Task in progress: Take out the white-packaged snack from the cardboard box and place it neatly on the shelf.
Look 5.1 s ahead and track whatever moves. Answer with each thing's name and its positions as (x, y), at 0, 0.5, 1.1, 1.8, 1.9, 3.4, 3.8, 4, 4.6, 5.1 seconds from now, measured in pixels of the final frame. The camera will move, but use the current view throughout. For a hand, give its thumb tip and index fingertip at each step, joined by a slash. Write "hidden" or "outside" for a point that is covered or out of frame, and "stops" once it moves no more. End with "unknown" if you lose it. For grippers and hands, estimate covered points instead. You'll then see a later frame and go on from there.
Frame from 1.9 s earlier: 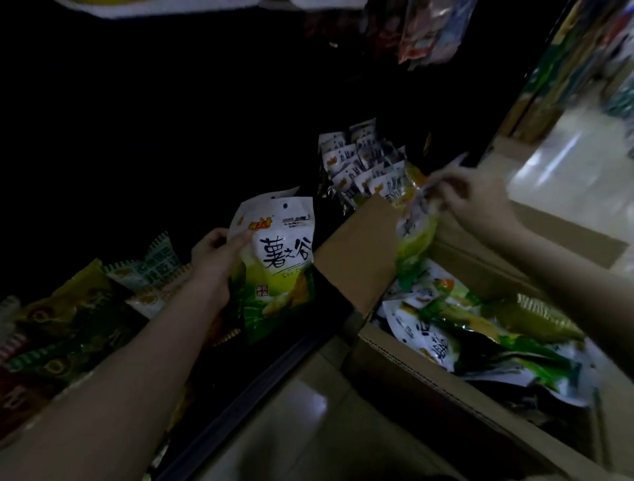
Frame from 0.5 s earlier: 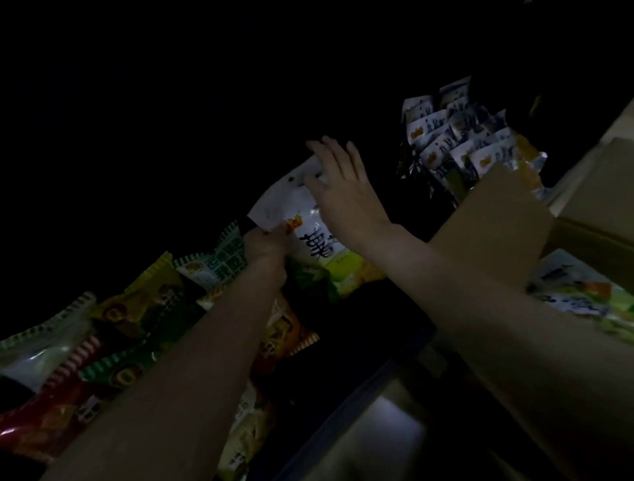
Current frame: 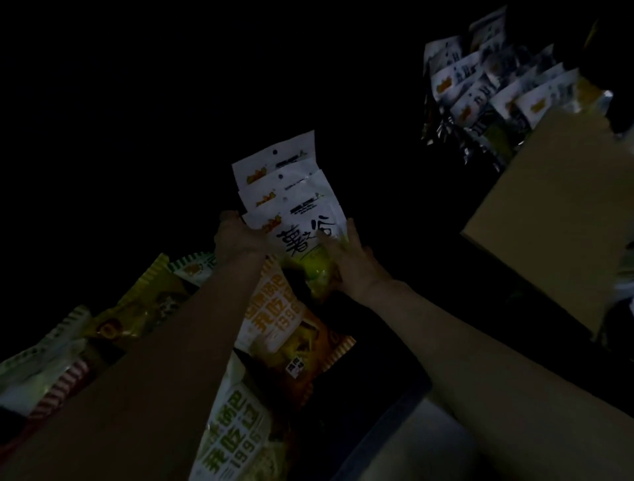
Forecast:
white-green snack pouch: (305, 241) (322, 236) (306, 236) (306, 236) (306, 236) (306, 236) (306, 236) (306, 236) (306, 236) hidden
white-green snack pouch: hidden hidden outside outside outside (356, 261) (239, 203) (277, 193) (304, 217) (299, 225)
white-green snack pouch: hidden hidden hidden hidden hidden (504, 201) (345, 269) (355, 256) (359, 247) (367, 274)
left hand: (256, 226)/(234, 215) (297, 223)/(272, 202) outside/(625, 282) outside outside (356, 253)/(376, 272) (284, 247)/(300, 255) (316, 232)/(326, 234) (321, 266)/(323, 252) (273, 262)/(262, 253)
right hand: (338, 273)/(319, 227) (395, 236)/(387, 155) outside outside unknown

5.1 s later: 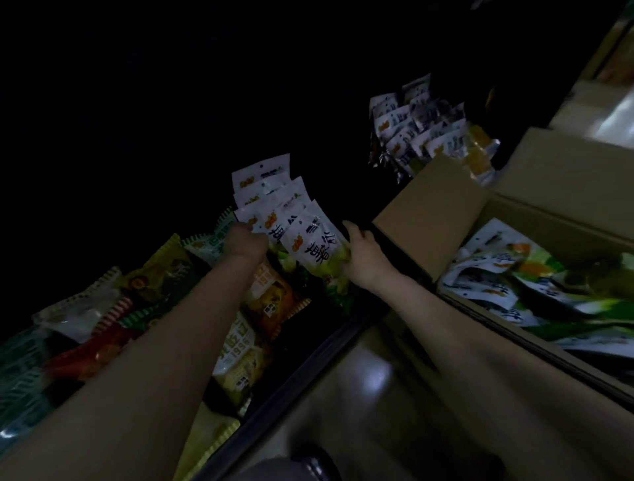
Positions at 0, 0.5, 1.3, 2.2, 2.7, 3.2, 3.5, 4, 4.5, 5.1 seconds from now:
olive snack bag with striped edges: (599, 278) (599, 278) (581, 232) (295, 308) (313, 297) (289, 306) (272, 315) (291, 317) (273, 301) (273, 301)
open cardboard box: (540, 288) (540, 288) (540, 288) (540, 288) (540, 288) (540, 288) (540, 288) (540, 288) (540, 288) (580, 302)
left hand: (262, 235)/(253, 232) (422, 237)/(412, 226) (498, 244)/(474, 240) (296, 302)/(270, 265) (276, 273)/(264, 255) (258, 313)/(249, 307) (233, 339)/(223, 294) (279, 291)/(266, 257) (491, 240)/(461, 222) (493, 282)/(466, 251)
right hand: (339, 261)/(342, 215) (550, 279)/(555, 238) outside (293, 341)/(307, 278) (294, 310)/(311, 269) (282, 317)/(298, 272) (285, 340)/(289, 280) (349, 292)/(364, 243) (594, 260)/(614, 226) (549, 312)/(565, 261)

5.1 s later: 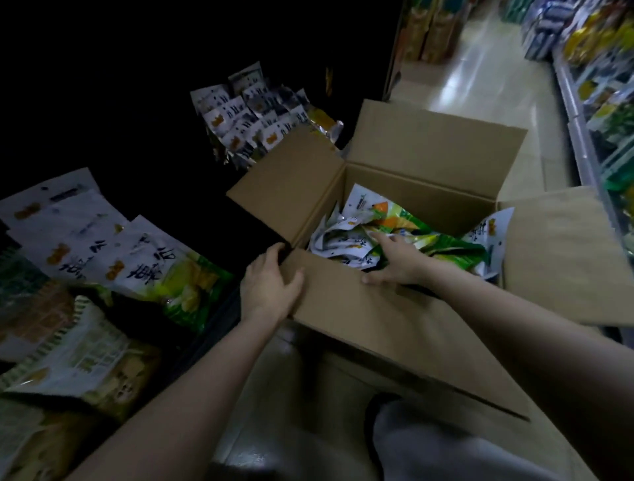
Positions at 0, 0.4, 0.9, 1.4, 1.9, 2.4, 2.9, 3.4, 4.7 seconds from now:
open cardboard box: (401, 258) (424, 239) (423, 231) (432, 225) stops
bunch of white-green snack pouches: (345, 241) (373, 218) (395, 187) (361, 211) (359, 224) (322, 199) (253, 190) (184, 211) (140, 153)
white-green snack pouch: hidden hidden hidden hidden (474, 242) (425, 226) (354, 155) (261, 195) (177, 202)
left hand: (299, 266)/(277, 241) (330, 249)/(301, 217) (329, 232)/(332, 207) (368, 195)/(366, 210) (356, 231)/(342, 231) (304, 200)/(287, 184) (226, 166)/(226, 167) (188, 207)/(183, 199) (184, 252)/(120, 219)
right hand: (356, 279)/(368, 229) (396, 242)/(383, 215) (427, 173)/(430, 180) (399, 236)/(380, 219) (434, 224)/(423, 225) (437, 214)/(420, 202) (399, 136)/(408, 136) (303, 189)/(326, 171) (175, 165)/(173, 171)

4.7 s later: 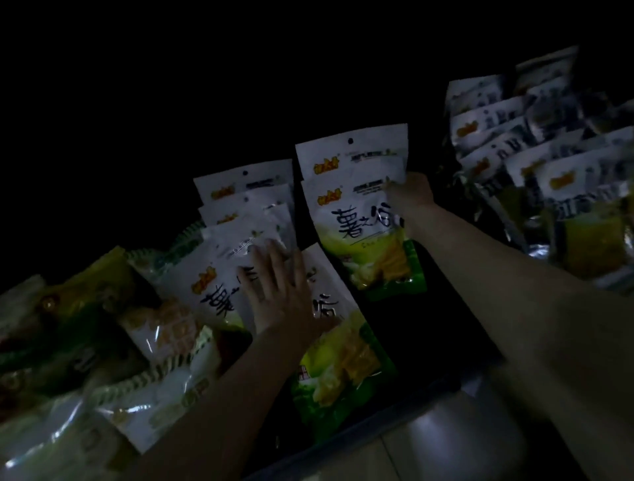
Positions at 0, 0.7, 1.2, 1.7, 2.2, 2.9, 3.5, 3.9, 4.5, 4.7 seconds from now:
white-green snack pouch: (327, 337) (327, 337) (307, 360) (296, 348) stops
bunch of white-green snack pouches: (352, 154) (316, 171) stops
white-green snack pouch: (365, 230) (338, 236) (340, 228) (340, 228) (340, 228) (340, 228) (340, 228) hidden hidden hidden
bunch of white snack pouches with green and orange bottoms: hidden hidden hidden hidden outside outside hidden (411, 242) (369, 280) (369, 283)
left hand: (343, 310)/(291, 237) (304, 315)/(262, 252) (295, 329)/(271, 250) (519, 240)/(498, 152) outside outside unknown
right hand: (385, 182)/(379, 191) (335, 216)/(352, 177) (313, 324)/(304, 258) outside outside outside outside (440, 205)/(444, 164) (373, 319)/(382, 250) (370, 306)/(403, 248)

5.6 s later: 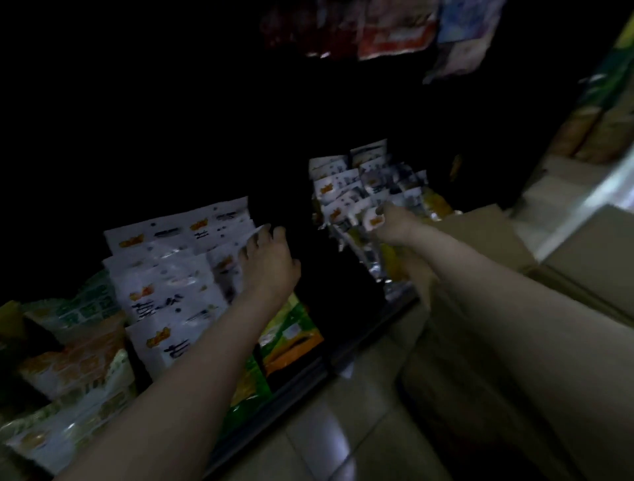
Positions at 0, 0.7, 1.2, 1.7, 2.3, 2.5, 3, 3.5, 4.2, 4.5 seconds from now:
white-green snack pouch: hidden outside outside (611, 384) (548, 289) (466, 226) (206, 338) (287, 242) (272, 203) (270, 201)
white-green snack pouch: outside outside outside outside (542, 276) (491, 210) (254, 312) (294, 246) (304, 248) (327, 286)
left hand: (293, 254)/(281, 224) (511, 353)/(511, 321) (496, 408)/(498, 382) (542, 313)/(551, 311) (468, 202)/(485, 212) (413, 134)/(435, 138) (201, 213)/(217, 215) (248, 261)/(243, 242) (277, 319)/(262, 273) (277, 317)/(265, 276)
right hand: (369, 228)/(374, 212) (609, 457)/(530, 405) (581, 437)/(556, 411) (619, 363)/(626, 367) (498, 215)/(477, 216) (421, 160)/(415, 136) (235, 243)/(240, 220) (308, 196)/(332, 175) (295, 230)/(319, 195) (290, 264)/(296, 222)

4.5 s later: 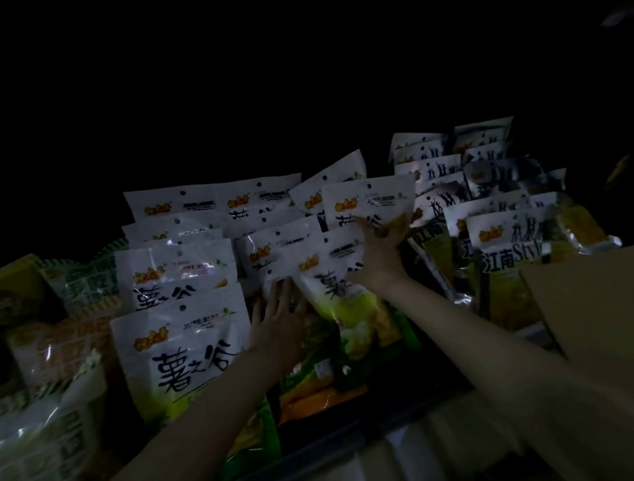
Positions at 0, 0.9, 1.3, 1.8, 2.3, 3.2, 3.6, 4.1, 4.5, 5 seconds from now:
white-green snack pouch: (327, 183) (341, 207) (350, 195) (317, 184) (317, 184) (317, 184) (317, 184) (317, 184) hidden hidden
white-green snack pouch: (369, 206) (368, 240) (378, 216) (344, 213) (345, 214) (349, 209) stops
white-green snack pouch: (349, 298) (349, 298) (349, 298) (349, 298) (349, 298) (377, 284) (370, 278) stops
left hand: (308, 342)/(303, 282) (326, 217)/(320, 184) (350, 156)/(348, 150) (317, 238)/(314, 220) (313, 250)/(307, 214) (341, 322)/(333, 261) (574, 247)/(564, 198) outside outside outside
right hand: (339, 272)/(358, 217) (400, 231)/(399, 225) (407, 192)/(398, 187) (361, 255)/(345, 215) (364, 253)/(361, 217) (384, 308)/(395, 257) outside outside outside outside

